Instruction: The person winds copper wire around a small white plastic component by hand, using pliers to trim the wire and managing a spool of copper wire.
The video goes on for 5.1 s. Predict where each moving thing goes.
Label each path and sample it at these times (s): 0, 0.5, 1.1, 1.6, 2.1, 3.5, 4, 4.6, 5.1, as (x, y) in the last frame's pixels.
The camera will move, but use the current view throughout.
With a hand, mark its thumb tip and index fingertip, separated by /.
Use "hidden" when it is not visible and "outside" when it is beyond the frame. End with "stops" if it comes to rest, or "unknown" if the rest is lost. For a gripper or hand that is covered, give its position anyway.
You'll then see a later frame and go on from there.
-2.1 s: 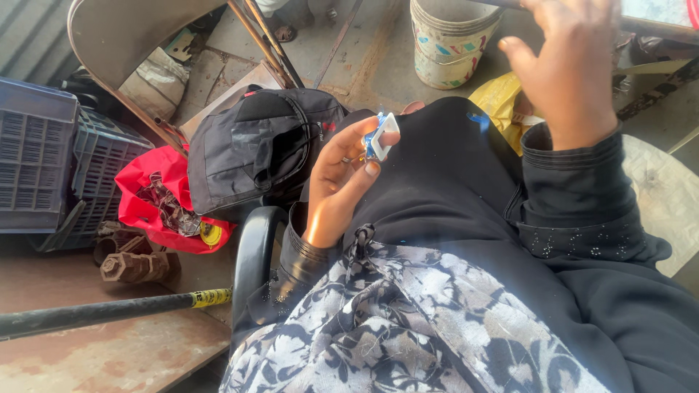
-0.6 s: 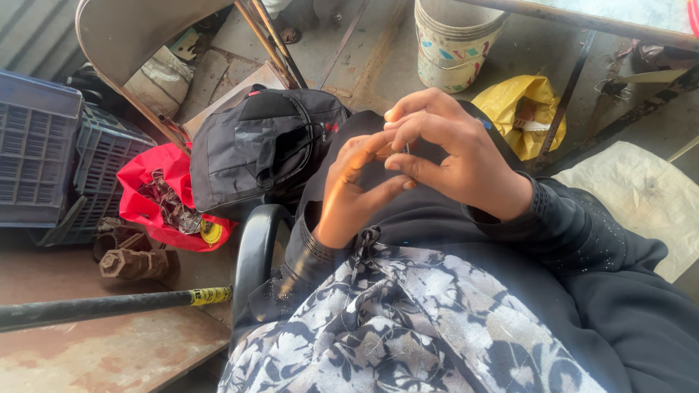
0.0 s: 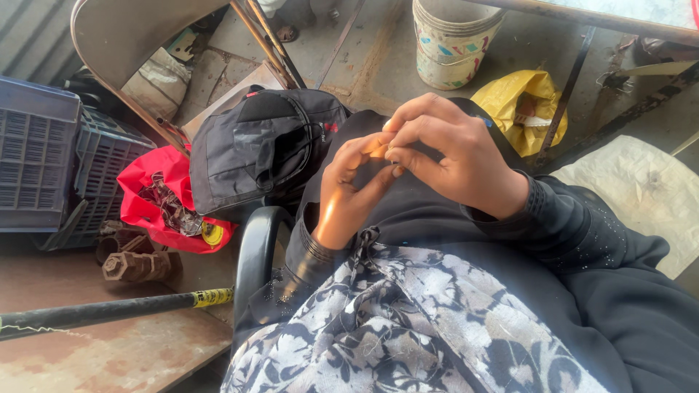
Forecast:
small white plastic bobbin: (391, 153) (397, 153) (383, 143) (384, 143) (391, 147) (335, 125) (344, 139) (321, 140) (331, 143)
short piece of copper wire: hidden hidden hidden hidden hidden hidden (384, 153) (415, 106) hidden
left hand: (399, 171)/(390, 135) (404, 176)/(395, 142) (396, 167)/(372, 135) (401, 169)/(382, 148) (403, 168)/(394, 149) (354, 162)/(346, 117) (381, 162)/(370, 133) (361, 152)/(350, 130) (358, 157)/(359, 135)
right hand: (391, 157)/(395, 145) (399, 136)/(408, 133) (391, 152)/(392, 141) (393, 159)/(397, 147) (405, 144)/(410, 134) (470, 58)/(458, 77) (400, 144)/(401, 135) (463, 84)/(458, 90) (459, 55)/(434, 58)

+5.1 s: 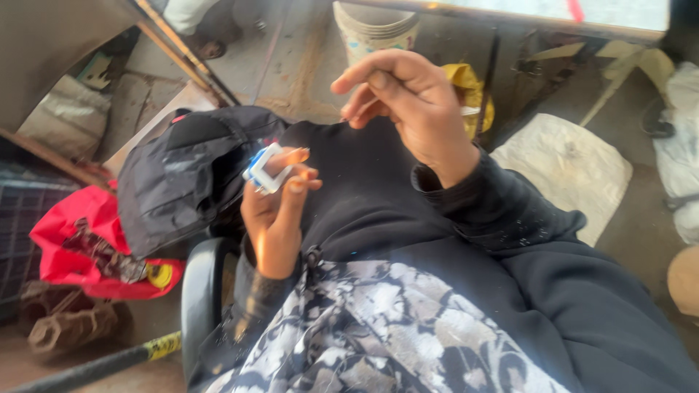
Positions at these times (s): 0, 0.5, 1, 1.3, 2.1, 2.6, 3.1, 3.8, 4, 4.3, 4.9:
small white plastic bobbin: (266, 169) (280, 164) (308, 164) (313, 166) (310, 158) (327, 165) (308, 160) (330, 173) (326, 172) (318, 162) (319, 156)
left hand: (297, 180)/(296, 157) (278, 183)/(294, 150) (318, 179)/(326, 165) (335, 183)/(333, 168) (337, 177)/(324, 160) (337, 183)/(335, 170) (329, 176)/(319, 159) (343, 196)/(334, 181) (340, 194)/(332, 180) (331, 181)/(323, 171) (342, 185)/(327, 158)
right hand: (378, 72)/(354, 76) outside (393, 51)/(385, 40) (336, 171)/(319, 155) (335, 163)/(331, 151) (340, 171)/(341, 166) (325, 171)/(315, 153) (347, 176)/(342, 171) (337, 171)/(338, 168) (335, 160)/(337, 158) (335, 140)/(333, 135)

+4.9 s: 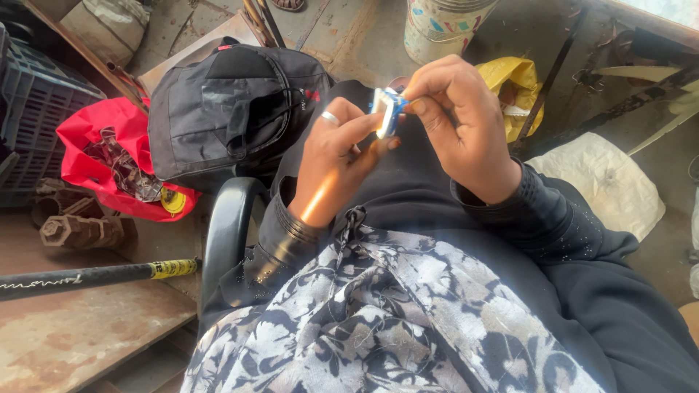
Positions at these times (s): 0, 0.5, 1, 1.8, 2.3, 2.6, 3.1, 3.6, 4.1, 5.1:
small white plastic bobbin: (387, 112) (381, 115) (365, 107) (376, 111) (366, 101) (379, 109) (385, 113) (387, 118) (379, 114) (386, 114)
blue tape strip: (402, 105) (390, 103) (381, 124) (413, 113) (512, 124) (578, 132) hidden hidden hidden hidden
left hand: (401, 149)/(394, 117) (393, 142)/(388, 120) (372, 130)/(363, 113) (376, 134)/(371, 121) (371, 127)/(374, 115) (388, 140)/(390, 111) (392, 147)/(388, 116) (393, 148)/(391, 127) (392, 146)/(382, 121) (386, 142)/(391, 118)
right hand: (415, 97)/(416, 92) (398, 113)/(397, 98) (391, 133)/(395, 127) (451, 93)/(445, 87) (481, 44)/(479, 34) (474, 51)/(483, 13) (403, 120)/(398, 108) (398, 114)/(403, 110) (394, 124)/(387, 105) (404, 113)/(402, 95)

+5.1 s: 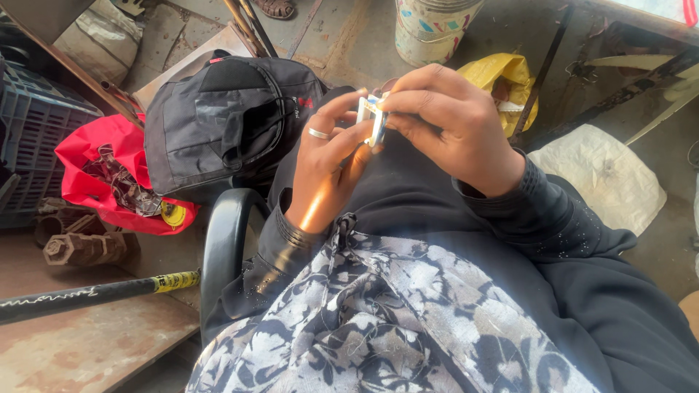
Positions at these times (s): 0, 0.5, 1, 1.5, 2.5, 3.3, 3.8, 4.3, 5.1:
small white plastic bobbin: (371, 119) (372, 121) (361, 121) (346, 110) (352, 115) (377, 130) (352, 118) (375, 132) (363, 120)
blue tape strip: hidden hidden hidden hidden hidden (388, 128) (367, 120) (384, 118) (386, 127)
left hand: (375, 146)/(377, 122) (371, 149)/(375, 124) (368, 148)/(369, 123) (358, 135)/(354, 116) (362, 139)/(354, 116) (378, 149)/(379, 119) (365, 138)/(356, 115) (382, 164)/(378, 143) (369, 140)/(360, 128)
right hand: (388, 117)/(385, 99) (388, 121)/(382, 111) (387, 124)/(373, 115) (376, 124)/(375, 112) (377, 137)/(370, 111) (401, 132)/(407, 130) (380, 140)/(381, 120) (387, 119)/(384, 112) (390, 130)/(391, 123)

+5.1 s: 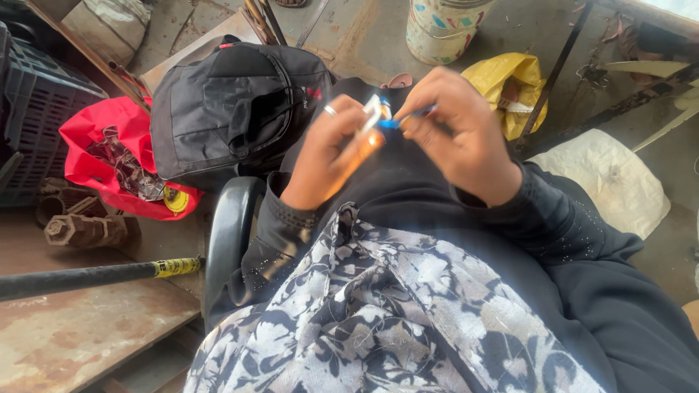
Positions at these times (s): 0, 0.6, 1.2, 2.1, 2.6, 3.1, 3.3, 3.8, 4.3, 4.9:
small white plastic bobbin: (376, 114) (360, 100) (349, 91) (337, 95) (369, 111) (380, 114) (379, 113) (384, 128) (386, 133) (394, 136)
blue tape strip: (400, 120) (404, 120) (380, 134) (493, 37) hidden hidden hidden hidden hidden hidden
left hand: (381, 134)/(372, 121) (364, 121)/(360, 111) (352, 109)/(354, 105) (352, 120)/(355, 96) (378, 139)/(380, 119) (365, 133)/(390, 117) (378, 139)/(386, 119) (389, 147)/(382, 135) (380, 145)/(384, 138) (397, 163)/(395, 139)
right hand: (404, 123)/(405, 117) (407, 128)/(399, 121) (396, 145)/(392, 139) (518, 38)/(529, 21) (392, 147)/(379, 94) (379, 150)/(374, 86) (379, 137)/(382, 93) (400, 113)/(405, 108) (412, 122)/(406, 103) (419, 133)/(424, 118)

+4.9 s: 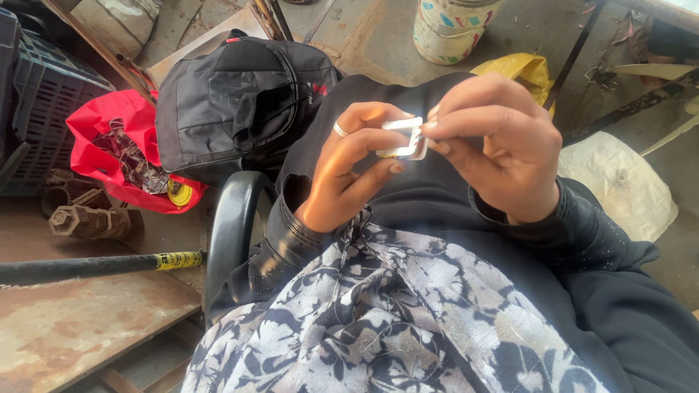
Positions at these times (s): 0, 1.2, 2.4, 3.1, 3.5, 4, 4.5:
small white plastic bobbin: (404, 139) (418, 159) (406, 143) (409, 154) (415, 144) (430, 150) (405, 145)
left hand: (405, 166)/(404, 142) (400, 174)/(421, 161) (401, 164)/(400, 149) (420, 188)/(401, 155) (418, 172)/(405, 153) (423, 174)/(430, 159) (413, 167)/(416, 151)
right hand: (430, 137)/(436, 122) (444, 133)/(446, 125) (435, 131)/(434, 129) (434, 157)/(421, 136) (437, 142)/(446, 131) (436, 144)/(448, 131) (420, 181)/(431, 169)

